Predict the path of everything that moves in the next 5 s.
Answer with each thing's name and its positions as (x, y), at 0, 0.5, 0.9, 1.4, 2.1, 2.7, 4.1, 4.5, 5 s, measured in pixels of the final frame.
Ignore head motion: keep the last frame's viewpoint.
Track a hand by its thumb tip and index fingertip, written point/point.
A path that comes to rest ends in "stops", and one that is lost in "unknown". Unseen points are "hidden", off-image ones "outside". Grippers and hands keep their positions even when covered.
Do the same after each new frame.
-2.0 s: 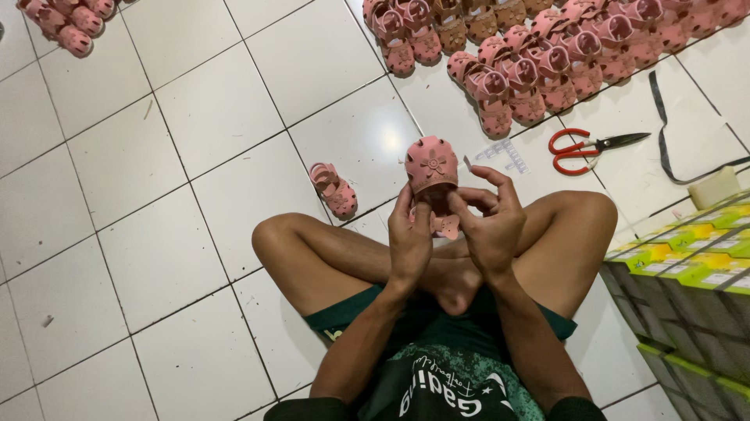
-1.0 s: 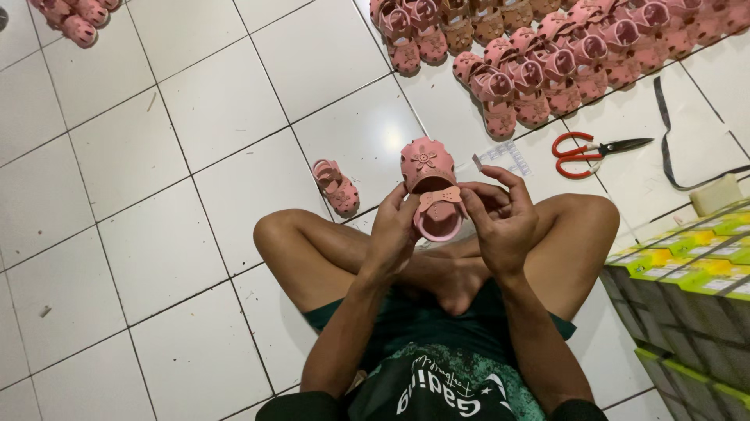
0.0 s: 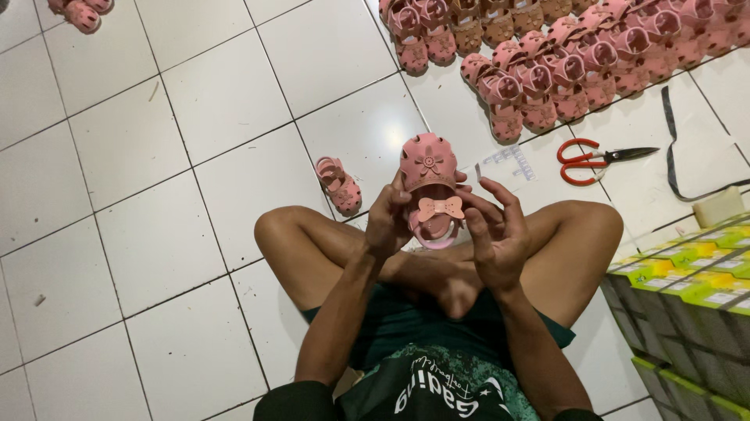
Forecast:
pink child's sandal with bow: (431, 189) (414, 197) (417, 139) (446, 125) (457, 110) (453, 94) stops
small size sticker: (478, 171) (488, 183) (502, 182) hidden hidden hidden hidden hidden (467, 162)
left hand: (408, 195)/(436, 159) (408, 183)/(411, 187) (400, 147)/(398, 139) (433, 118)/(429, 118) (439, 109)/(437, 124) (446, 91)/(441, 102) (463, 133)/(450, 110) (460, 141)/(461, 114) (344, 183)/(316, 180)
right hand: (471, 211)/(484, 181) (472, 211)/(490, 188) (492, 202)/(502, 188) (482, 201)/(493, 187) (475, 196)/(483, 185) (475, 190)/(483, 180) (486, 175)/(522, 158) (480, 166)/(493, 156) (469, 165)/(468, 161)

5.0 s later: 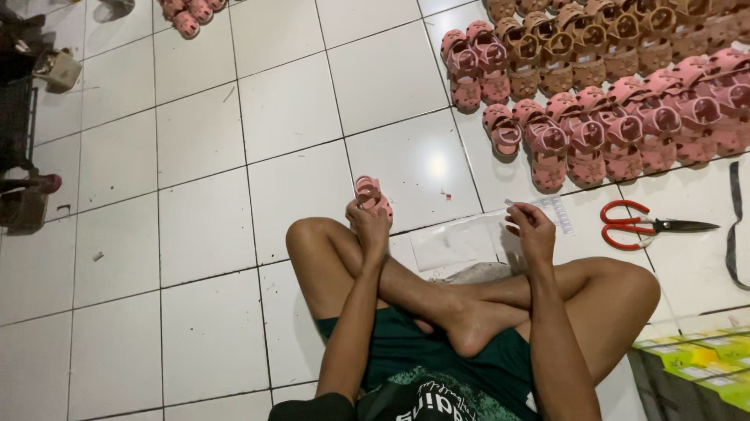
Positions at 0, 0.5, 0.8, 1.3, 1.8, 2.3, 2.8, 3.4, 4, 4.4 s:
pink child's sandal with bow: (373, 199) (394, 210) (463, 223) (483, 227) (448, 228) (454, 211) (477, 210) stops
small size sticker: (510, 202) hidden hidden hidden (532, 196) (533, 219) (487, 228) (481, 220) hidden hidden
left hand: (380, 201)/(355, 192) (395, 194)/(383, 180) (452, 231)/(444, 227) (474, 237)/(485, 219) (421, 203)/(510, 236) (445, 217)/(458, 197) (476, 241)/(469, 205) (468, 231)/(461, 196) (469, 229)/(464, 202) (468, 227)/(465, 203)
right hand: (512, 206)/(512, 202) (499, 238)/(494, 218) (485, 222)/(503, 193) (518, 209)/(534, 184) (533, 230)/(537, 204) (566, 236)/(544, 225) (503, 235)/(496, 230) (495, 226)/(491, 218) stops

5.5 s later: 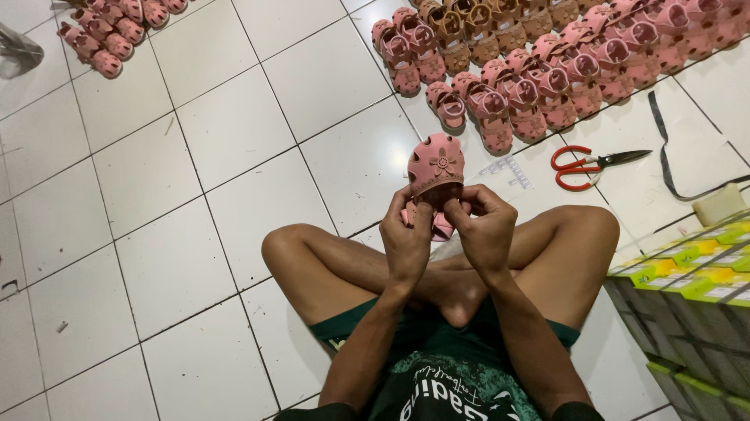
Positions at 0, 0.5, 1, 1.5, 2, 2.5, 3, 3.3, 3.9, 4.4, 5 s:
pink child's sandal with bow: (435, 185) (435, 183) (441, 181) (444, 196) (448, 207) (480, 145) (462, 144) (463, 135) stops
clear plastic sticker sheet: (482, 180) (482, 180) (482, 180) (482, 180) (482, 180) (482, 180) (482, 180) (482, 180) (482, 180) (492, 226) (460, 239)
left hand: (426, 199)/(421, 185) (428, 197)/(420, 181) (403, 197)/(421, 174) (415, 208)/(425, 185) (402, 190)/(418, 191) (415, 209)/(412, 205) (415, 212)/(413, 208) (416, 217)/(413, 206) (421, 235)/(413, 211) (411, 219)/(412, 189) (416, 239)/(407, 201)
right hand: (449, 200)/(450, 196) (457, 194)/(472, 193) (462, 188)/(467, 172) (456, 208)/(455, 191) (482, 205)/(478, 194) (493, 147)/(502, 150) (465, 167)/(478, 155) (455, 171)/(484, 142) (460, 167)/(489, 143) (433, 219)/(443, 203) (411, 249)/(418, 233)

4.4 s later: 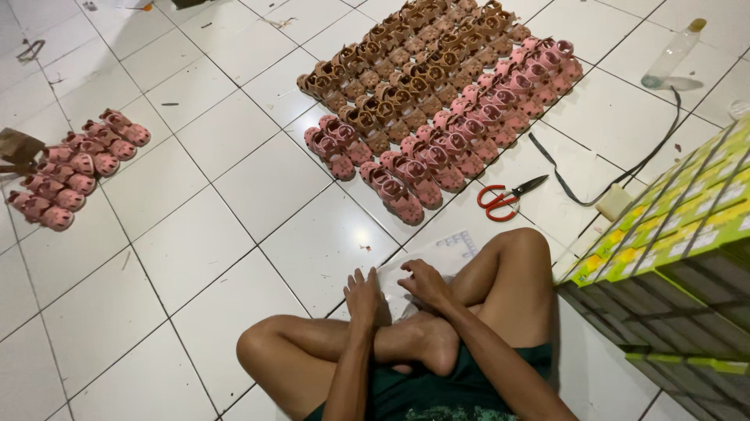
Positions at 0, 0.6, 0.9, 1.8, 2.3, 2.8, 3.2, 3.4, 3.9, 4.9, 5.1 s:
nested pair of pink sandals: (125, 127) (125, 127) (125, 127) (125, 127) (125, 127) (125, 127) (125, 127) (122, 131) (138, 140) (223, 232) (255, 257)
nested pair of pink sandals: (111, 140) (111, 140) (111, 140) (111, 140) (111, 140) (111, 140) (111, 140) (102, 144) (118, 153) (198, 248) (230, 273)
clear plastic sticker sheet: (424, 264) (412, 284) (404, 281) (401, 260) stops
left hand: (376, 285)/(369, 258) (384, 302)/(367, 269) (368, 294)/(360, 285) (315, 298)/(305, 285) (236, 265)/(212, 264) (193, 200)/(172, 198) (127, 140)/(105, 133) (120, 133)/(104, 123) (127, 138)/(127, 137) (206, 226)/(204, 226) (244, 259)/(237, 253)
right hand: (394, 280)/(399, 263) (381, 312)/(384, 296) (373, 318)/(372, 308) (328, 283)/(331, 264) (249, 261)/(250, 230) (201, 201)/(207, 181) (205, 204)/(212, 183) (208, 207)/(216, 187) (206, 206)/(214, 186) (234, 227)/(230, 205) (269, 256)/(267, 227)

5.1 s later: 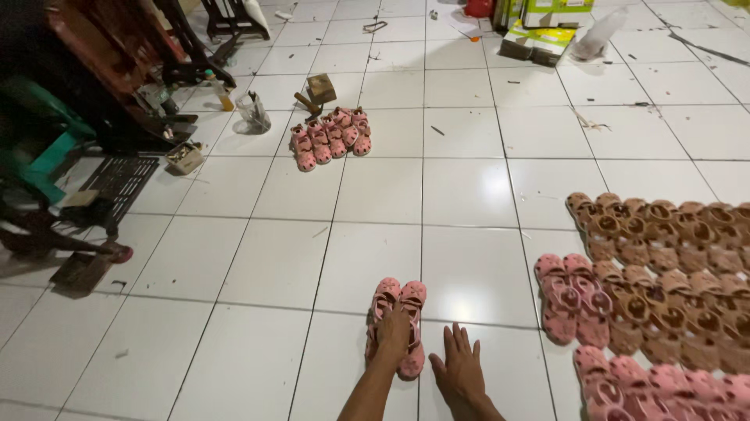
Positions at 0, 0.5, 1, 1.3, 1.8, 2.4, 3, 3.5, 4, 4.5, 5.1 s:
nested pair of pink sandals: (411, 329) (446, 406) outside (477, 406) (475, 395) (473, 400) (471, 410) (471, 410) (471, 410) (472, 407) (476, 402)
nested pair of pink sandals: (382, 322) (412, 396) (429, 416) stops
left hand: (404, 328)/(403, 315) (447, 397)/(445, 387) (486, 404)/(482, 386) outside/(498, 409) (489, 413)/(482, 390) outside outside outside (453, 418)/(448, 413) outside/(461, 403) outside/(461, 391)
right hand: (428, 352)/(446, 321) outside outside outside outside outside outside outside outside outside outside

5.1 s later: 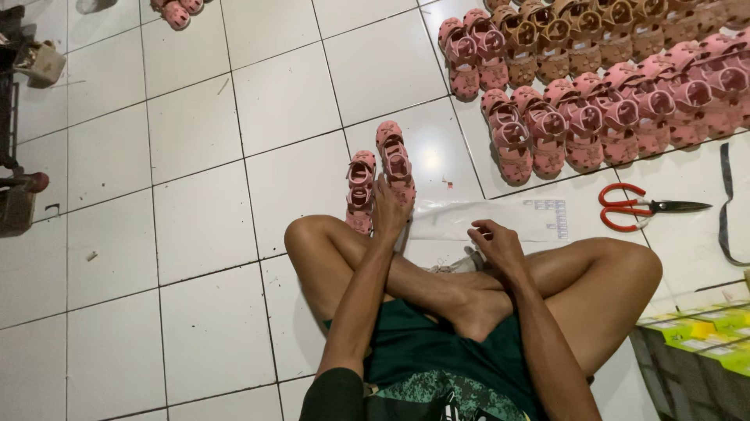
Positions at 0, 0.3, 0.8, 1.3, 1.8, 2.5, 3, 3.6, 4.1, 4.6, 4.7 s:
nested pair of pink sandals: (396, 166) (395, 163) (415, 184) (429, 185) (441, 158) (436, 172) (438, 155) (399, 178) stops
clear plastic sticker sheet: (487, 220) (487, 220) (487, 220) (487, 220) (487, 220) (487, 220) (487, 220) (492, 221) (491, 225) (511, 222) (512, 226)
left hand: (417, 194)/(381, 162) (425, 176)/(395, 137) (405, 177)/(423, 178) (419, 188)/(445, 189) (426, 158)/(452, 156) (434, 168)/(463, 156) (439, 169)/(431, 145) (486, 209)/(480, 187) (517, 225)/(506, 200) (514, 216)/(514, 204) (522, 223)/(525, 211)
right hand: (468, 229)/(472, 221) (467, 230)/(472, 221) (461, 227)/(467, 218) (458, 230)/(464, 221) (457, 230)/(463, 221) (458, 231)/(463, 222) (468, 228)/(478, 212) (463, 247)/(475, 221) (471, 252)/(476, 248) (541, 240)/(555, 222) (541, 245)/(557, 229)

